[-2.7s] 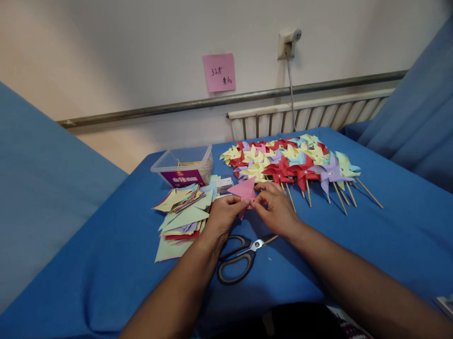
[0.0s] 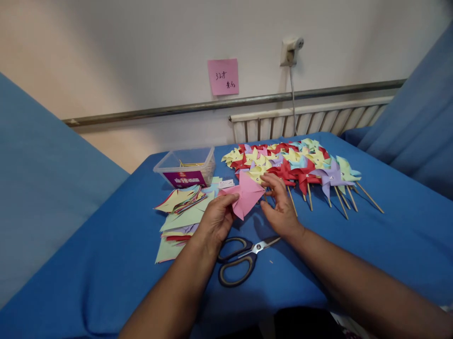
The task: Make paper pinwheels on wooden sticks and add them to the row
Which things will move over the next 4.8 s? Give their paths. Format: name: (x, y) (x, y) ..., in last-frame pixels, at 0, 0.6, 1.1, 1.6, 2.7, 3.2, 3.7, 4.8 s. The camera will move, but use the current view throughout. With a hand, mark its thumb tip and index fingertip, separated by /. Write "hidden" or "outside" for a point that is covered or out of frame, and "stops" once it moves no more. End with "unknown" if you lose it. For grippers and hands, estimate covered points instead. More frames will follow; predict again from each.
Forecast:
pink paper pinwheel: (245, 194) (245, 194) (249, 196) (250, 197) (254, 213) (254, 209) (252, 201) (248, 197)
left hand: (242, 196)/(242, 191) (244, 197)/(242, 191) (252, 200)/(248, 195) (253, 200)/(249, 197) (253, 213)/(249, 214) (254, 212)/(248, 212) (256, 202)/(252, 200) (251, 201)/(246, 201)

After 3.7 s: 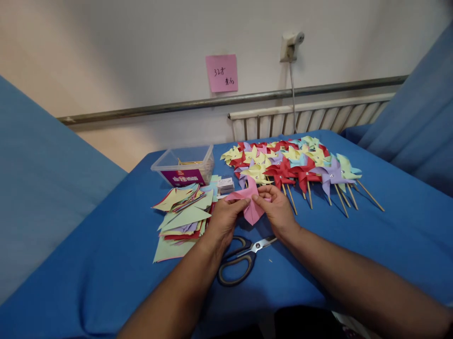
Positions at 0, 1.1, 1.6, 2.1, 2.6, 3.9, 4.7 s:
pink paper pinwheel: (251, 200) (247, 195) (249, 195) (249, 196) (250, 199) hidden (217, 184)
right hand: (252, 195)/(258, 192) (254, 201)/(256, 206) (254, 200)/(257, 205) (254, 200)/(258, 206) (252, 198)/(258, 193) (258, 192)/(258, 189) (229, 206)/(227, 206)

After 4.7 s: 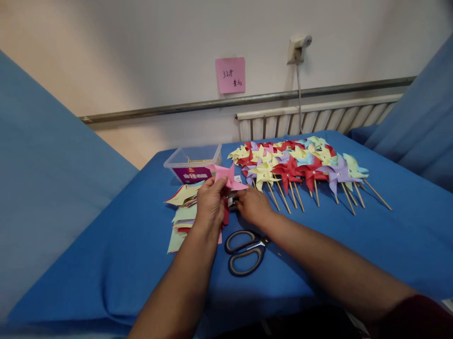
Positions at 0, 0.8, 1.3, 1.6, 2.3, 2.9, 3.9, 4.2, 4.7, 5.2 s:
pink paper pinwheel: (228, 178) (229, 178) (230, 179) (234, 180) (239, 181) (242, 182) (242, 183) (242, 182) (240, 182) (249, 184)
small metal thumbtack: hidden hidden hidden (256, 218) hidden hidden hidden hidden hidden (251, 193)
left hand: (231, 177)/(224, 180) (232, 178)/(226, 180) (232, 178)/(227, 181) (235, 179)/(231, 181) (239, 180)/(236, 181) (243, 181)/(239, 183) (244, 182)/(240, 184) (243, 182)/(241, 185) (240, 183)/(237, 187) (248, 187)/(247, 190)
right hand: (237, 201)/(235, 201) (238, 198)/(238, 202) (242, 193)/(241, 196) (254, 213)/(256, 215) (257, 224)/(254, 225) (257, 218)/(257, 221) (255, 218)/(255, 220) (258, 217)/(256, 219) (259, 216)/(256, 219) (254, 197)/(252, 196)

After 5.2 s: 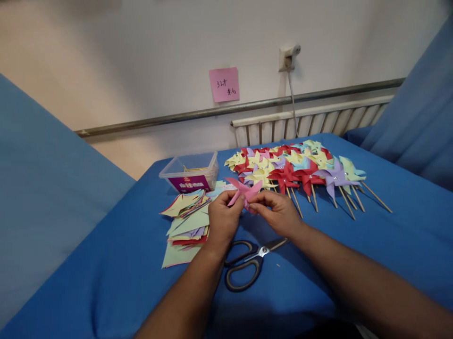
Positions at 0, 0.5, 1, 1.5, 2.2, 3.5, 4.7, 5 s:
pink paper pinwheel: (245, 193) (248, 195) (248, 194) (248, 194) (247, 193) (252, 199) stops
left hand: (244, 196)/(243, 199) (251, 198)/(249, 201) (251, 199)/(249, 200) (251, 199)/(249, 201) (252, 199)/(251, 201) (250, 205)/(253, 200) stops
right hand: (250, 206)/(248, 206) (256, 200)/(252, 202) (257, 199)/(254, 202) (257, 200)/(253, 202) (257, 200)/(253, 202) (255, 201)/(256, 201) stops

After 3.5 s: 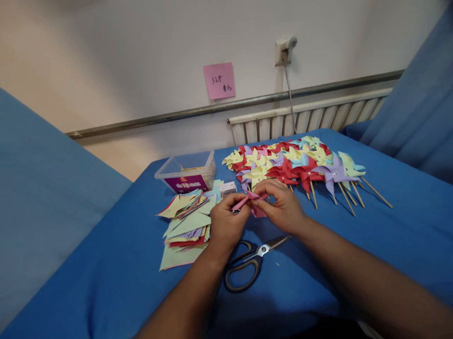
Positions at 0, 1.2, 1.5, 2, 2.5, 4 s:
pink paper pinwheel: (250, 199) (251, 199) (251, 198) (249, 196) (256, 189) (236, 190)
left hand: (248, 205)/(251, 199) (249, 204)/(251, 203) (251, 203)/(251, 201) (250, 199)/(248, 200) (245, 198)/(238, 187) (241, 194)/(240, 195)
right hand: (253, 201)/(254, 200) (253, 199)/(254, 202) (253, 200)/(255, 202) (253, 197)/(255, 199) (260, 192)/(260, 195) (248, 209)/(240, 198)

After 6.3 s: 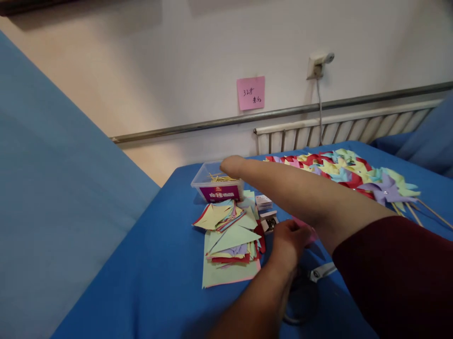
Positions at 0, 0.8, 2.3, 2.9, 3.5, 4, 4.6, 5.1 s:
pink paper pinwheel: (306, 230) (289, 187) (300, 195) (306, 197) (307, 196) (309, 195) stops
wooden stick: hidden (320, 228) (335, 238) (326, 236) stops
left hand: (315, 228)/(313, 232) (294, 191)/(289, 194) (305, 200)/(299, 205) (310, 201)/(303, 203) (313, 204)/(304, 205) stops
right hand: (228, 172)/(225, 172) (318, 223)/(312, 227) (324, 210)/(316, 216) (321, 211)/(313, 216) (321, 212)/(317, 217) stops

